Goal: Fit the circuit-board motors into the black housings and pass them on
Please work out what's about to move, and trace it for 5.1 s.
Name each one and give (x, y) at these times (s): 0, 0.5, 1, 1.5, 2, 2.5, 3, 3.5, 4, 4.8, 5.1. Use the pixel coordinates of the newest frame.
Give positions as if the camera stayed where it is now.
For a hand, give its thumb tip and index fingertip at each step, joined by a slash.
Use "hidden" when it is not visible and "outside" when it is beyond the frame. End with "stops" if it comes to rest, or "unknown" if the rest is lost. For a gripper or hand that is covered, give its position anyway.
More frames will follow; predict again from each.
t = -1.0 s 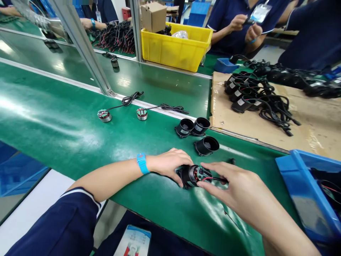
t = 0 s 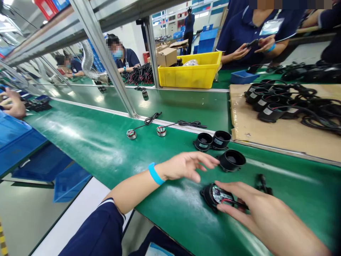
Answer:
black round housing: (210, 196) (211, 195) (211, 196) (210, 195) (213, 195) (214, 189) (205, 183) (212, 189) (206, 184) (211, 186) (207, 183)
circuit-board motor with cable: (220, 195) (220, 193) (222, 195) (220, 193) (221, 194) (229, 194) (215, 182) (223, 191) (214, 184) stops
left hand: (199, 182)/(212, 166) (182, 145)/(177, 167) (193, 187)/(191, 183) (221, 221)/(222, 170) (222, 217)/(224, 178) (226, 211)/(226, 179) (214, 206)/(215, 175) (218, 206)/(221, 176) (213, 204)/(216, 173) (206, 179)/(204, 172) (218, 207)/(214, 174)
right hand: (219, 203)/(215, 185) (220, 201)/(219, 184) (221, 202)/(223, 185) (222, 202)/(222, 186) (221, 204)/(221, 187) (252, 226)/(258, 204) (253, 235)/(266, 199) (268, 244)/(270, 203) outside/(296, 205) outside (263, 232)/(262, 214)

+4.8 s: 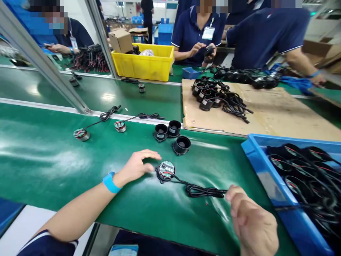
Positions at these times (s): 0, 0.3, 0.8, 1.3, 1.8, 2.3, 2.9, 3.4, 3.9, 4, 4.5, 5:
black round housing: (164, 174) (163, 171) (169, 170) (166, 166) (167, 168) (169, 172) (215, 150) (209, 155) (226, 149) (230, 150) (233, 169) (210, 159)
circuit-board motor with cable: (166, 170) (167, 170) (173, 167) (170, 165) (172, 167) (174, 172) (226, 149) (216, 151) (240, 144) (247, 144) (253, 173) (213, 157)
circuit-board motor with cable: (142, 87) (142, 87) (142, 87) (142, 87) (142, 87) (142, 87) (142, 87) (180, 83) (180, 78) (180, 77) (125, 126) (125, 142)
left hand: (157, 171)/(160, 162) (171, 189)/(169, 161) (175, 188)/(174, 159) (173, 182)/(172, 159) (173, 183)/(173, 159) (171, 181)/(175, 160) (166, 94)/(165, 99) (179, 94)/(178, 93) unknown
right hand: (244, 206)/(239, 221) (200, 196)/(200, 183) (211, 203)/(211, 189) (213, 200)/(214, 187) (170, 171)/(171, 159) (171, 175)/(173, 164) (209, 156)/(228, 139) (219, 156)/(217, 150) (228, 160)/(216, 144) (234, 162)/(220, 144) (217, 173)/(227, 154) (206, 167)/(210, 153)

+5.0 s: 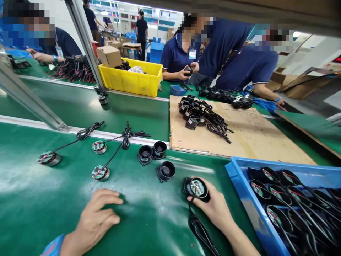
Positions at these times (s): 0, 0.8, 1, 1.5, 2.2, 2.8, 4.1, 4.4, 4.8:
black round housing: (196, 188) (207, 228) (203, 227) (211, 219) (191, 185) (188, 183) (198, 161) (192, 131) (192, 130)
circuit-board motor with cable: (198, 188) hidden hidden hidden (193, 184) (190, 181) (200, 160) (193, 130) (193, 129)
left hand: (114, 212)/(119, 215) (173, 214)/(182, 197) (201, 247)/(196, 200) (157, 180)/(160, 204) (198, 244)/(193, 237) outside/(195, 225) (189, 254)/(194, 205) (173, 174)/(176, 194) unknown
right hand: (191, 199)/(195, 180) (199, 249)/(199, 205) (196, 249)/(197, 207) (198, 230)/(210, 199) (186, 191)/(192, 175) (187, 191)/(194, 176) (193, 167)/(201, 156) (191, 132)/(199, 128) (204, 157)/(201, 146)

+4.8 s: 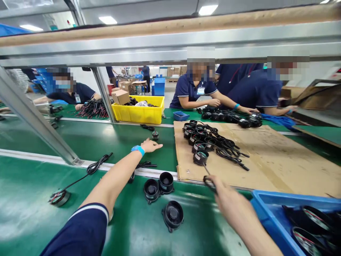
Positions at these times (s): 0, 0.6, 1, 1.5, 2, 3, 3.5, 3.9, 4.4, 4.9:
black round housing: (173, 215) (173, 215) (173, 215) (173, 215) (173, 215) (180, 252) (178, 255) (178, 252) outside outside
circuit-board motor with cable: (155, 135) (166, 137) outside hidden hidden outside outside (182, 252) outside outside
right hand: (220, 192)/(213, 177) (206, 217)/(206, 202) outside/(236, 219) outside outside outside/(193, 229) outside/(181, 234) outside/(215, 241) outside outside

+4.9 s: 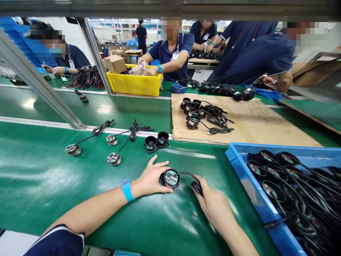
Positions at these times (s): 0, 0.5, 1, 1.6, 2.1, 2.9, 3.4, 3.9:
black round housing: (168, 179) (171, 177) (174, 184) (173, 181) (174, 179) (211, 141) (194, 115) (194, 115)
circuit-board motor with cable: (171, 178) (173, 175) (176, 183) (175, 180) (175, 178) (214, 139) (196, 113) (195, 112)
left hand: (176, 197)/(175, 172) (177, 196)/(175, 170) (179, 200)/(178, 172) (180, 198)/(178, 171) (180, 196)/(177, 171) (174, 179)/(173, 180) (169, 175)/(171, 187) (199, 135)/(180, 119)
right hand: (198, 190)/(194, 179) (201, 188)/(195, 174) (202, 190)/(197, 175) (203, 189)/(199, 175) (205, 190)/(200, 174) (208, 144)/(217, 134) (203, 117)/(207, 115) unknown

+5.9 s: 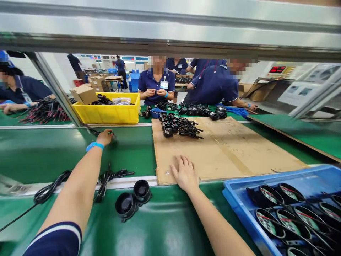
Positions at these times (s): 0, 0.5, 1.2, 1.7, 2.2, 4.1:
black round housing: (126, 206) (126, 206) (126, 206) (126, 206) (126, 206) outside
right hand: (172, 165)/(176, 156) (185, 199)/(185, 177) outside outside outside outside

